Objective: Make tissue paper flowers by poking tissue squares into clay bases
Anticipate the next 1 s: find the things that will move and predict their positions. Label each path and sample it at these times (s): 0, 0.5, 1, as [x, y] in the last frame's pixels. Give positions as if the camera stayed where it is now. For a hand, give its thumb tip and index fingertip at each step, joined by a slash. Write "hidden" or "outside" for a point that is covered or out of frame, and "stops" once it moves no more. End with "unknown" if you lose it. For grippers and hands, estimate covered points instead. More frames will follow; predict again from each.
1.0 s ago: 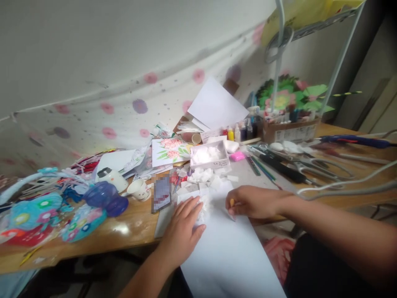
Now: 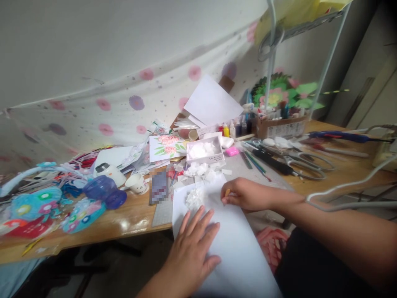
white paper sheet with tissue flower: [223, 244] [225, 233] [221, 211]
left hand: [212, 254]/[219, 225] [220, 260]/[228, 226] [228, 248]/[227, 216]
right hand: [225, 201]/[226, 206] [226, 184]/[218, 181] [221, 169]/[216, 165]

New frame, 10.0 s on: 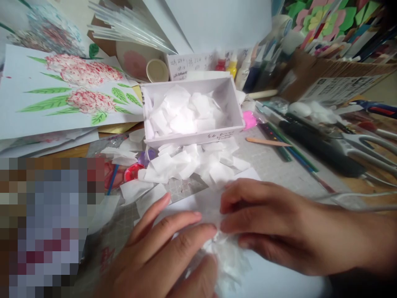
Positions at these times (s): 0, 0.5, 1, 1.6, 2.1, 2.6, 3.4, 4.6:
wooden poking stick: [268, 142] [268, 142] [268, 142] [268, 142] [260, 143] [262, 168] [259, 248] [215, 218]
left hand: [203, 268]/[210, 267] [205, 271]/[210, 259] [208, 276]/[212, 264] [207, 276]/[212, 264] [205, 277]/[218, 273] [204, 281]/[212, 274] [187, 255]/[194, 270] [182, 246]/[189, 250]
right hand: [245, 245]/[219, 237] [246, 255]/[220, 245] [247, 259]/[222, 256] [248, 244]/[232, 251] [278, 153]/[258, 146] [271, 161]/[264, 173] [236, 230]/[233, 240] [200, 242]/[211, 253]

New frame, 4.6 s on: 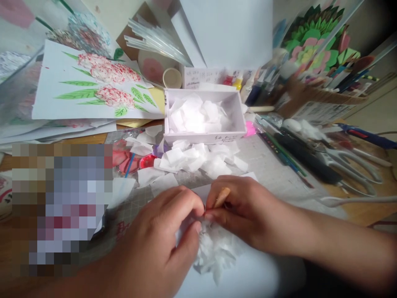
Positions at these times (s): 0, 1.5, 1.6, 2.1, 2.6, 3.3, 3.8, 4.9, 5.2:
wooden poking stick: [220, 199] [235, 196] [262, 160] [244, 177] [253, 182] hidden [230, 209] [318, 237] [338, 293]
small white tissue square: hidden hidden hidden [221, 171] [221, 174] [213, 216] hidden hidden hidden
left hand: [189, 223]/[196, 225] [198, 226]/[203, 236] [197, 226]/[201, 236] [195, 224]/[201, 238] [196, 222]/[201, 237] [199, 220]/[199, 234] [199, 218]/[197, 235] [202, 233]/[213, 211] [206, 242]/[216, 214]
right hand: [207, 217]/[215, 225] [236, 186]/[257, 198] [245, 169]/[257, 183] [237, 171]/[232, 175] [237, 175]/[231, 179] [261, 200]/[224, 208] [214, 216]/[221, 227] [281, 237]/[268, 235] [282, 279]/[268, 275]

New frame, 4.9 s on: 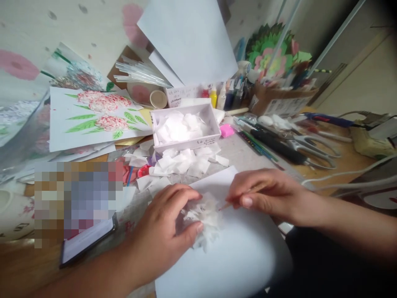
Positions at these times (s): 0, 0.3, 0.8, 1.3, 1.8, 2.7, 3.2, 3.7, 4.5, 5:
wooden poking stick: [247, 194] [252, 219] [252, 252] [228, 263] [262, 216] [245, 226] [248, 219] [242, 212] [231, 196] [224, 180]
left hand: [193, 219]/[199, 200] [195, 224]/[201, 202] [190, 225]/[203, 203] [181, 227]/[203, 206] [190, 222]/[202, 203] [194, 238]/[215, 221] [194, 236]/[205, 226] [189, 227]/[207, 208] [188, 229]/[204, 195] [181, 213]/[188, 197]
right hand: [238, 204]/[232, 205] [239, 230]/[230, 230] [231, 245]/[217, 245] [215, 246]/[208, 247] [251, 221]/[248, 221] [246, 228]/[240, 232] [242, 222]/[235, 224] [241, 215]/[238, 219] [224, 202]/[226, 204] [219, 186]/[221, 187]

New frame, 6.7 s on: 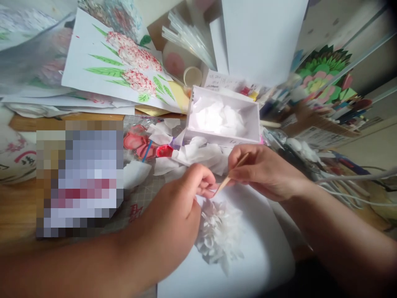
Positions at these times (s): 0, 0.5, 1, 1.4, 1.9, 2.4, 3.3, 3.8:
wooden poking stick: [231, 174] [207, 194] [214, 193] [233, 296] [223, 290] [236, 297] [226, 284] [225, 273]
left hand: [191, 199]/[214, 188] [197, 185]/[203, 168] [198, 183]/[207, 168] [204, 212]/[229, 224] [200, 211]/[227, 225] [199, 210]/[227, 226] [198, 211]/[227, 228] [200, 209]/[227, 225]
right hand: [225, 181]/[232, 174] [197, 187]/[208, 203] [209, 188]/[219, 204] outside outside outside outside outside

